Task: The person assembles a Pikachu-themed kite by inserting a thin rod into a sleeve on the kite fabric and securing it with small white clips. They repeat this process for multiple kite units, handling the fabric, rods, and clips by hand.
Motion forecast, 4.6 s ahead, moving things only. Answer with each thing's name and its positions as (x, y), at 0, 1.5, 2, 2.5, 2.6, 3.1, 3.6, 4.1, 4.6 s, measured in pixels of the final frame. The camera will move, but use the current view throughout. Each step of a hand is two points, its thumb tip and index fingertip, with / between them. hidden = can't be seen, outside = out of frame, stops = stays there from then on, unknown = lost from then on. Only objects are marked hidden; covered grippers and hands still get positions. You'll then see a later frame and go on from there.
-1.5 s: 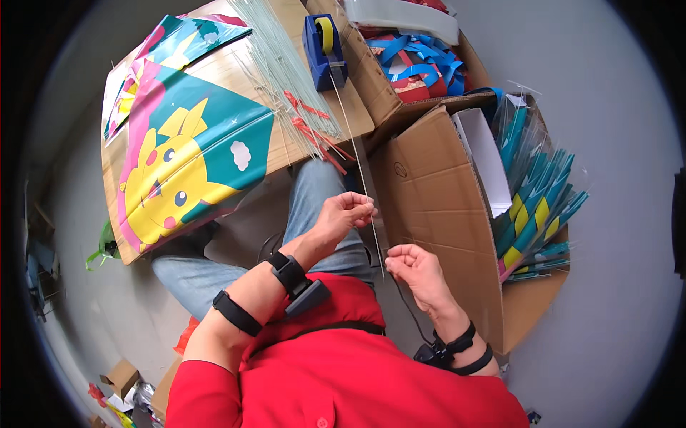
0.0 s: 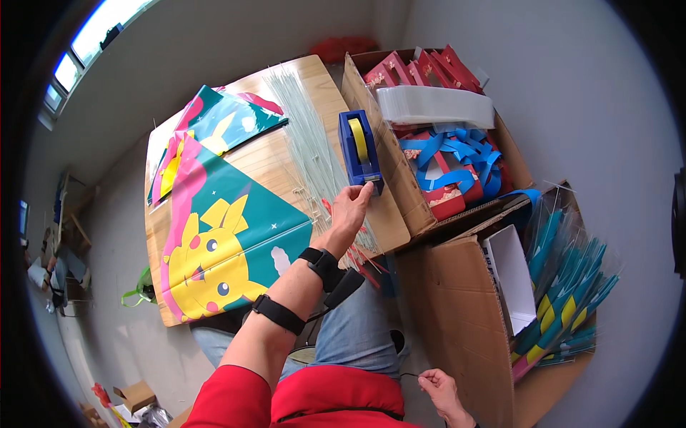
long clear tape strip: (397, 284) (330, 279) (242, 324) (255, 313) (255, 310) (232, 283) (244, 269) (240, 293) (240, 300)
left hand: (369, 186)/(363, 193) (226, 179)/(231, 184) (141, 306)/(144, 303) (179, 302)/(182, 298) (180, 302)/(184, 295) (145, 310)/(148, 305) (155, 295)/(158, 291) (162, 302)/(166, 301) (169, 304)/(174, 302)
right hand: (420, 378)/(420, 376) (429, 358)/(432, 350) (349, 331)/(354, 326) (364, 317)/(365, 313) (361, 311)/(363, 307) (313, 252)/(314, 248) (333, 231)/(335, 227) (331, 258)/(331, 251) (339, 276)/(339, 268)

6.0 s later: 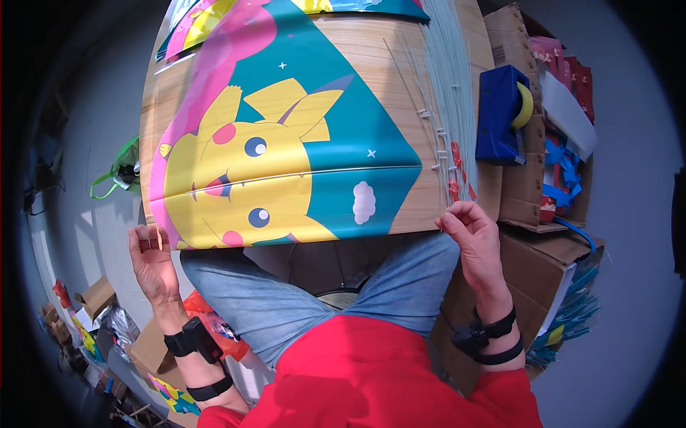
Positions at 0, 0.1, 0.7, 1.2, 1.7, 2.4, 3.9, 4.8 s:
long clear tape strip: (300, 230) (298, 226) (292, 212) (300, 183) (289, 197) (272, 209) (295, 176) (288, 181)
left hand: (130, 237)/(136, 229) (133, 235)/(139, 229) (138, 230)/(139, 221) (146, 214)/(150, 203) (161, 219)/(160, 214) (146, 222)/(148, 212) (158, 200)/(160, 191) (170, 197)/(171, 197)
right hand: (445, 216)/(447, 209) (439, 212)/(442, 205) (430, 188)/(430, 186) (442, 164)/(442, 163) (453, 180)/(454, 175) (476, 188)/(475, 185) (442, 155)/(455, 150) (446, 162)/(456, 154)

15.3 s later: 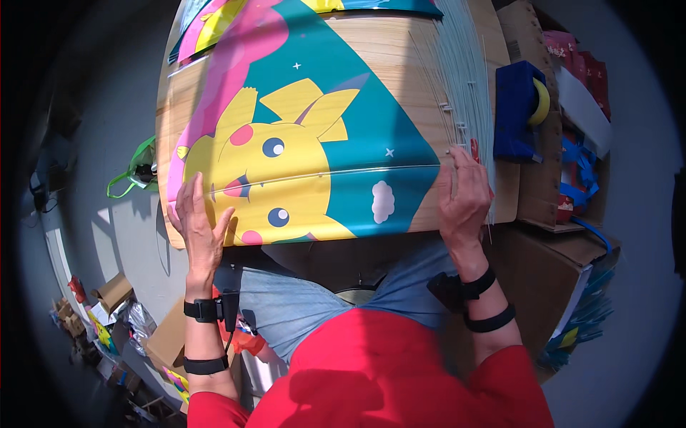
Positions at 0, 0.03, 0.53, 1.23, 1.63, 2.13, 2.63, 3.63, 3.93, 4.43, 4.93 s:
Pikachu kite sheet: (292, 146) (292, 146) (292, 146) (292, 146) (291, 143) (292, 137) (304, 119) (317, 123) (317, 124) (316, 121) (304, 122)
thin white kite rod: (305, 174) (305, 174) (305, 174) (305, 174) (298, 176) (346, 169) (346, 165) (347, 154) (346, 155) (343, 156) hidden
long clear tape strip: (305, 174) (305, 174) (305, 174) (305, 174) (298, 176) (346, 169) hidden hidden hidden hidden hidden
left hand: (230, 213)/(202, 176) (236, 212)/(208, 176) (285, 216)/(248, 177) (255, 219)/(211, 189) (289, 214)/(259, 171) (340, 198)/(359, 154) (406, 168)/(408, 156) (436, 177)/(436, 165) (436, 176)/(442, 159) (438, 175)/(431, 164) (422, 178)/(417, 164)
right hand: (438, 170)/(449, 152) (420, 176)/(432, 152) (280, 234)/(283, 179) (357, 198)/(385, 148) (303, 226)/(309, 173) (427, 199)/(446, 180) (415, 198)/(426, 189) (444, 184)/(454, 178) (444, 178)/(448, 175) (453, 174)/(445, 167) (438, 170)/(439, 163)

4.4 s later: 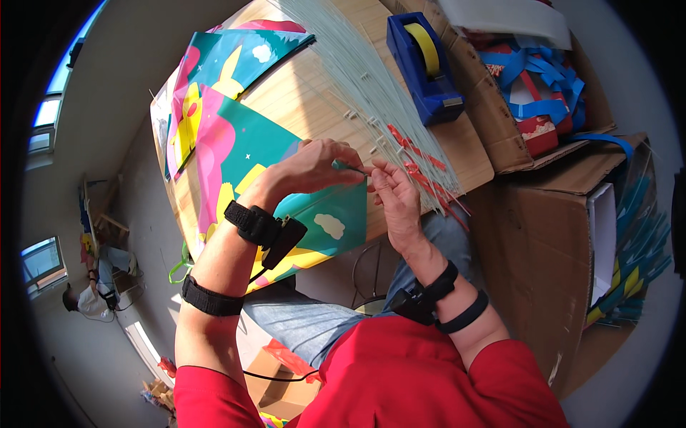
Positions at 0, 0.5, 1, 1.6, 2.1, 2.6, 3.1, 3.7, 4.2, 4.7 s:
short clear tape piece: hidden hidden hidden hidden (449, 92) (453, 117) (446, 123) (397, 172) (386, 175) (384, 174)
left hand: (359, 181)/(356, 172) (349, 189)/(346, 178) (350, 186)/(345, 179) (358, 187)/(351, 179) (361, 188)/(356, 179) (358, 187)/(353, 179) (358, 187)/(353, 179) (360, 196)/(358, 188) stops
right hand: (371, 172)/(368, 168) (364, 175)/(368, 166) (396, 161)/(400, 154) (470, 88)/(474, 102) (462, 96)/(456, 100) (457, 116)/(459, 114) (453, 118)/(448, 117) (427, 189)/(398, 171) (419, 184)/(385, 179) (413, 182)/(381, 178)

